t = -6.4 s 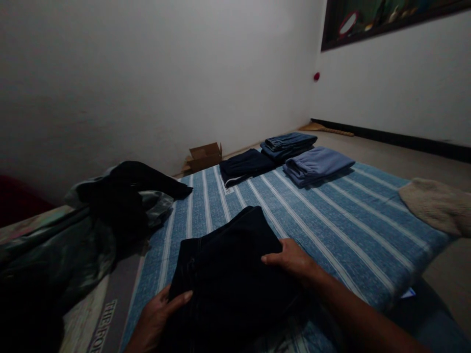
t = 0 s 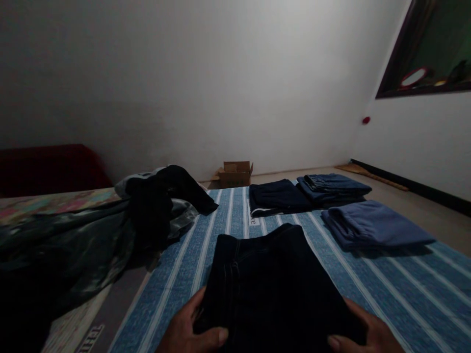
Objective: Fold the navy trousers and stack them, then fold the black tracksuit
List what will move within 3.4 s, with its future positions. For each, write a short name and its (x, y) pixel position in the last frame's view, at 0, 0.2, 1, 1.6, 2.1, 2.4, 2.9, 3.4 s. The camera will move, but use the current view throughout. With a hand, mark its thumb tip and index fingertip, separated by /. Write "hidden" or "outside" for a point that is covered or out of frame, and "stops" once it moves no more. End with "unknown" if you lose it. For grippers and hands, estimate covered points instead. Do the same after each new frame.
navy trousers: (269, 294) (271, 228) (281, 188) stops
left hand: (223, 327)/(224, 283) (241, 241)/(235, 221) (263, 190)/(256, 191) (265, 191)/(264, 179) (270, 200)/(270, 190) (266, 253)/(264, 240) outside/(264, 321) outside/(262, 337)

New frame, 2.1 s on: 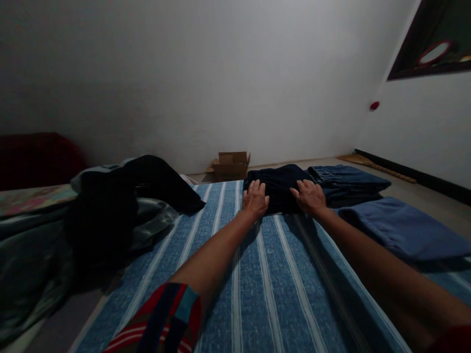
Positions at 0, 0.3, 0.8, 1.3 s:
left hand: (266, 199)/(266, 186) (260, 269)/(258, 250) outside outside
right hand: (291, 190)/(296, 187) (296, 259)/(297, 246) outside outside

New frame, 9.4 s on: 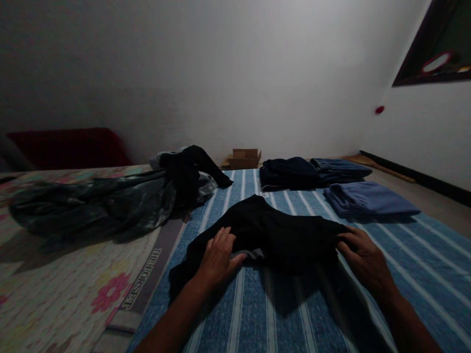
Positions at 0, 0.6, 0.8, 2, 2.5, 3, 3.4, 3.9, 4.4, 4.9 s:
black tracksuit jacket with grey trim: (261, 237) (262, 234) (265, 230) (258, 231) (259, 234) (259, 227) (258, 229) (257, 226) (257, 229) (259, 225)
left hand: (239, 256)/(236, 242) (232, 255)/(238, 251) (231, 238)/(235, 241) (234, 226)/(236, 214) (230, 214)/(231, 217) (239, 194)/(241, 184) (236, 211)/(240, 194) (236, 193)/(239, 194) (242, 209)/(240, 195) (245, 199)/(248, 196)
right hand: (338, 241)/(334, 239) (340, 214)/(339, 218) (343, 202)/(344, 209) (295, 230)/(295, 227) (305, 233)/(299, 229) (310, 220)/(304, 217) (309, 226)/(303, 222) (311, 217)/(306, 215) (311, 225)/(305, 224) (313, 219)/(308, 217)

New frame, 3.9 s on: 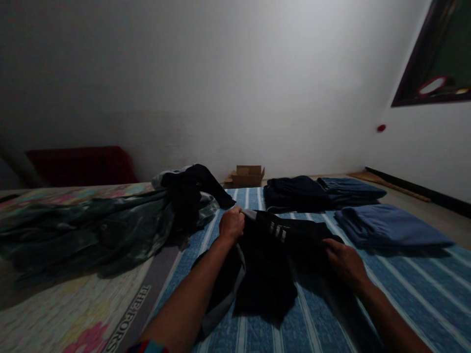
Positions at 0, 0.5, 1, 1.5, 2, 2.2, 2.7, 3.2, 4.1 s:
black tracksuit jacket with grey trim: (265, 257) (264, 260) (266, 256) (269, 258) (270, 256) (270, 257) (270, 262) (276, 261) (284, 264)
left hand: (241, 217)/(245, 217) (248, 236)/(246, 219) (252, 224)/(254, 220) (251, 242)/(256, 226) (268, 240)/(268, 241) (275, 281)/(280, 276) (280, 331)/(290, 316) (249, 306)/(262, 299) (188, 248)/(185, 241)
right hand: (327, 248)/(320, 244) (328, 258)/(319, 255) (330, 250)/(322, 247) (332, 256)/(325, 254) (352, 241)/(344, 236) (362, 250)/(353, 245) (324, 282)/(320, 263) (330, 262)/(328, 259) (311, 337)/(304, 337)

